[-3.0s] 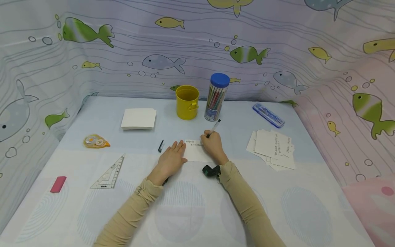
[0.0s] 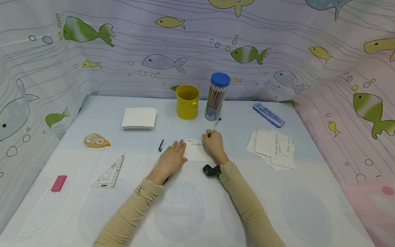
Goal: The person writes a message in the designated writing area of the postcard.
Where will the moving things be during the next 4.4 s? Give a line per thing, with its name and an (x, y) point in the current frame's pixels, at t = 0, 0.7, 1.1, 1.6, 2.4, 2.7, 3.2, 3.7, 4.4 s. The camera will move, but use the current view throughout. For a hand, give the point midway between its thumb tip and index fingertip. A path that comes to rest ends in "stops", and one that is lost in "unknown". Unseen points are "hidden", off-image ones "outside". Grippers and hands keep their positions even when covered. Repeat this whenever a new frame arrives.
clear ballpoint pen with black grip: (212, 130) (220, 129) (227, 131) (230, 131) (230, 132) (230, 131) (230, 132) (230, 132) (227, 129)
black pen cap: (161, 146) (161, 146) (161, 146) (161, 145) (161, 143) (162, 142) (166, 143) (181, 131) (195, 125)
right hand: (204, 138) (208, 137) (212, 133) (214, 131) (214, 130) (214, 130) (214, 130) (214, 130) (213, 126)

